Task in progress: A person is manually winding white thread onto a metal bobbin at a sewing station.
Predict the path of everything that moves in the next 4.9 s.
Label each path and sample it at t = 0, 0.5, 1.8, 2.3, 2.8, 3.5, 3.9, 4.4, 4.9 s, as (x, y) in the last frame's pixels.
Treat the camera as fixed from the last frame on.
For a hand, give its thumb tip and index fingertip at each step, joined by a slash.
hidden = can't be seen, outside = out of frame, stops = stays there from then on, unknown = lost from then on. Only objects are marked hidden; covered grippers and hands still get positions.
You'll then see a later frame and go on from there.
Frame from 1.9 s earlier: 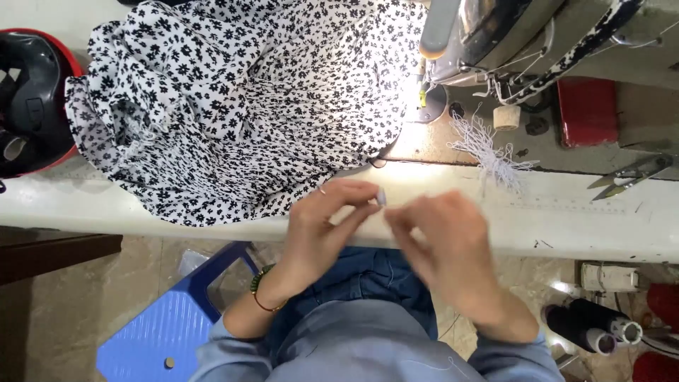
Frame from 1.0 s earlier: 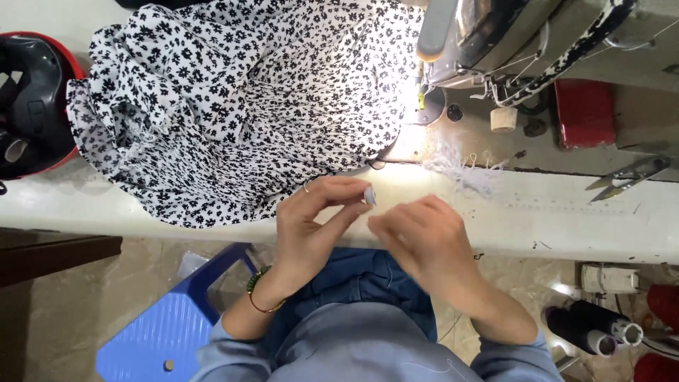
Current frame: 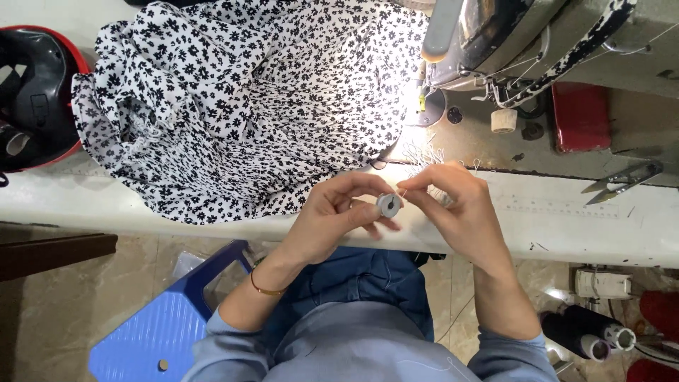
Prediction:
metal bobbin with white thread: (388, 205) (343, 144) (334, 167) (215, 157) (296, 175) (378, 193) (371, 178) (384, 202) (380, 191)
tangled bundle of white thread: (433, 175) (349, 196) (469, 180) (476, 188) (626, 161) (521, 171) stops
left hand: (383, 208)/(390, 189) (335, 149)/(346, 129) (332, 171)/(340, 150) (244, 165)/(230, 134) outside (377, 202)/(377, 179) (369, 186)/(369, 168) (378, 208)/(383, 194) (383, 202)/(376, 183)
right hand: (401, 191)/(397, 190) (410, 197)/(419, 182) (581, 221)/(589, 209) (659, 127)/(646, 128) (661, 143)/(655, 133) (398, 182)/(366, 170) (376, 212)/(371, 211) (392, 173)/(389, 180) (383, 203)/(391, 188)

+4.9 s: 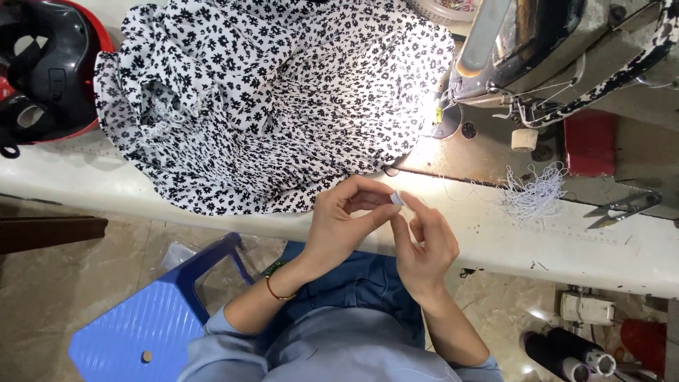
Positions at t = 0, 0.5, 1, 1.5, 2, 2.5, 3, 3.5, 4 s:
metal bobbin with white thread: (396, 198) (408, 212) (403, 212) (407, 224) (397, 215) (391, 209) (404, 234) (384, 205) (398, 232)
left hand: (400, 209)/(393, 190) (400, 218)/(402, 190) (397, 219)/(402, 202) (398, 228)/(407, 212) (390, 225)/(395, 203) (382, 215)/(390, 199) (397, 238)/(408, 223) (379, 214)/(382, 197) (390, 240)/(395, 225)
right hand: (396, 211)/(406, 197) (409, 211)/(391, 209) (404, 214)/(387, 214) (410, 209)/(404, 212) (401, 204)/(395, 211) (395, 226)/(392, 226) (411, 197)/(402, 204) (385, 252)/(381, 249) (401, 204)/(398, 206)

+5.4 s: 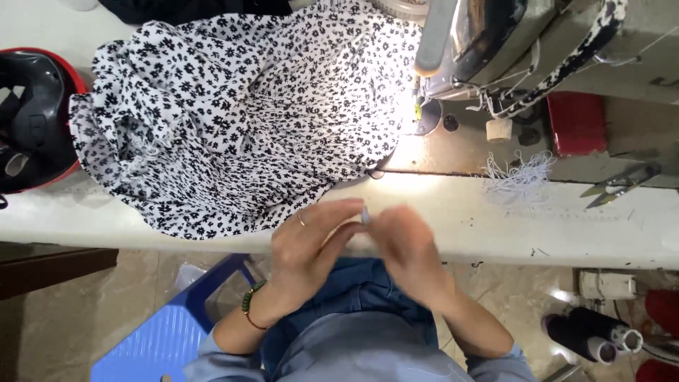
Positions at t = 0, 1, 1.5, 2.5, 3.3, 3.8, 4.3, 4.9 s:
metal bobbin with white thread: (365, 216) (370, 201) (393, 228) (367, 198) (382, 200) (408, 172) (270, 130) (253, 147)
tangled bundle of white thread: (518, 178) (493, 192) (474, 200) (422, 209) (396, 243) (386, 207) (488, 188) (526, 192)
left hand: (360, 225)/(363, 206) (367, 211)/(370, 194) (390, 233)/(395, 215) (363, 207)/(366, 187) (386, 204)/(391, 178) (400, 180)/(409, 153) (267, 141)/(267, 115) (254, 159)/(253, 136)
right hand: (378, 223)/(376, 232) (373, 232)/(368, 235) (393, 198)/(389, 202) (371, 229)/(369, 236) (397, 196)/(383, 207) (370, 204)/(383, 199) (529, 184)/(522, 190) (637, 189)/(633, 183)

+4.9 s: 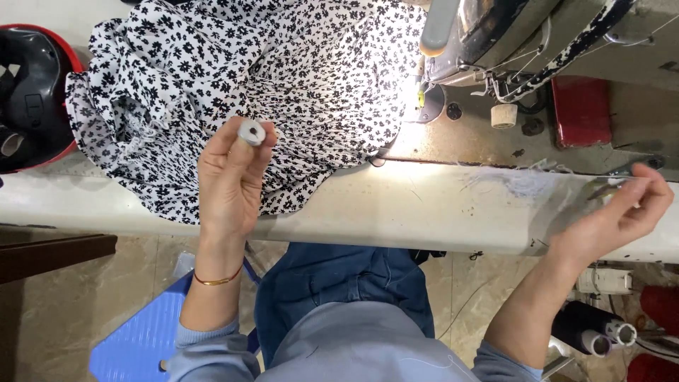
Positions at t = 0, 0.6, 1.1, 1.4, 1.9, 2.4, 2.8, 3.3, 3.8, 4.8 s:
metal bobbin with white thread: (251, 133) (375, 203) (382, 205) (378, 207) (378, 202) (385, 209) (390, 213) (388, 208) (374, 181) (402, 217)
tangled bundle of white thread: (527, 184) (519, 177) (519, 177) (519, 177) (519, 177) (512, 169) (507, 170) (499, 172) (479, 181) (411, 229)
left hand: (252, 144)/(251, 121) (375, 213)/(373, 185) (380, 210)/(384, 193) (376, 212)/(376, 193) (370, 209)/(376, 193) (384, 216)/(392, 201) (382, 217)/(391, 203) (384, 216)/(389, 196) (370, 190)/(374, 173) (396, 223)/(404, 206)
right hand: (639, 182)/(636, 175) (396, 194)/(367, 174) (393, 213)/(390, 215) (372, 215)/(371, 220) (382, 228)/(382, 229) (397, 221)/(391, 224) (397, 203)/(393, 206) (393, 195)/(386, 197) (380, 219)/(375, 225) (394, 175)/(391, 181)

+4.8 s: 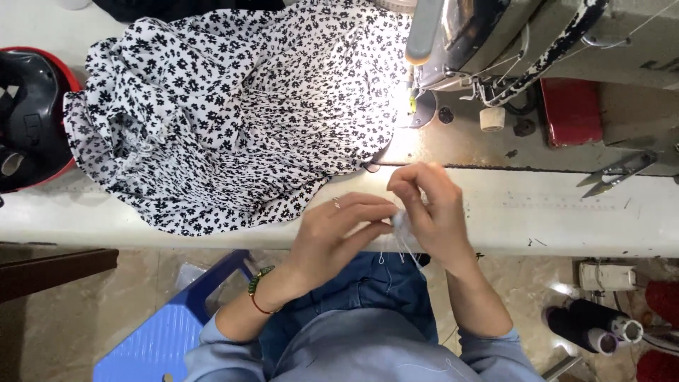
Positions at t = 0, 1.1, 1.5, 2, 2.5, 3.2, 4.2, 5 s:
metal bobbin with white thread: (399, 220) (351, 170) (344, 166) (273, 168) (215, 159) (384, 194) (398, 212) (379, 211)
tangled bundle of white thread: (408, 231) (378, 198) (369, 191) (513, 181) (641, 180) (564, 164) stops
left hand: (394, 225)/(401, 208) (352, 176)/(350, 153) (343, 173)/(341, 150) (270, 174)/(270, 156) (214, 169)/(209, 148) (383, 203)/(382, 182) (392, 224)/(398, 204) (372, 224)/(377, 206)
right hand: (390, 178)/(387, 185) (401, 178)/(391, 155) (356, 188)/(360, 167) (537, 162)/(531, 171) (662, 183)/(671, 181) (393, 194)/(384, 195) (395, 189)/(392, 195) (387, 201)/(382, 206)

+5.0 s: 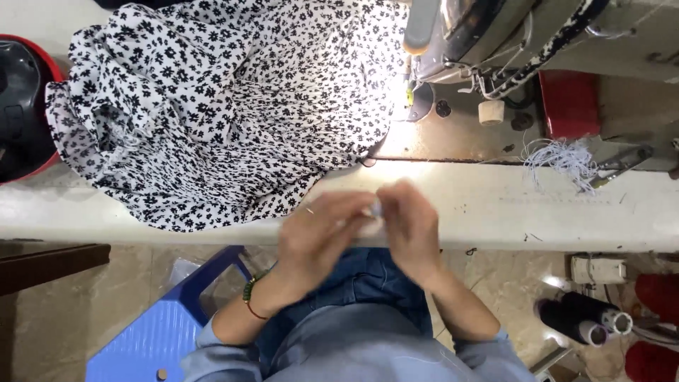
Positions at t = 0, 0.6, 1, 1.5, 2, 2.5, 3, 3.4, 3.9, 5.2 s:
metal bobbin with white thread: (375, 208) (387, 217) (394, 224) (370, 191) (380, 198) (394, 202) (378, 180) (380, 182) (377, 183) (390, 214)
tangled bundle of white thread: (563, 161) (528, 165) (533, 171) (506, 175) (488, 187) (486, 187) (456, 192) (452, 191) (384, 225) (410, 236)
left hand: (367, 221)/(372, 202) (382, 225)/(389, 209) (386, 227)/(395, 215) (363, 200)/(369, 184) (375, 207)/(385, 194) (389, 209)/(394, 194) (372, 190)/(376, 172) (374, 192)/(378, 175) (372, 189)/(380, 177) (385, 216)/(393, 202)
right hand: (383, 197)/(378, 203) (390, 191)/(388, 199) (394, 187)/(388, 195) (375, 208)/(371, 211) (391, 216)/(386, 220) (393, 182)/(389, 184) (377, 201)/(373, 208) (376, 203)/(372, 207) (384, 203)/(381, 207) (393, 170)/(388, 180)

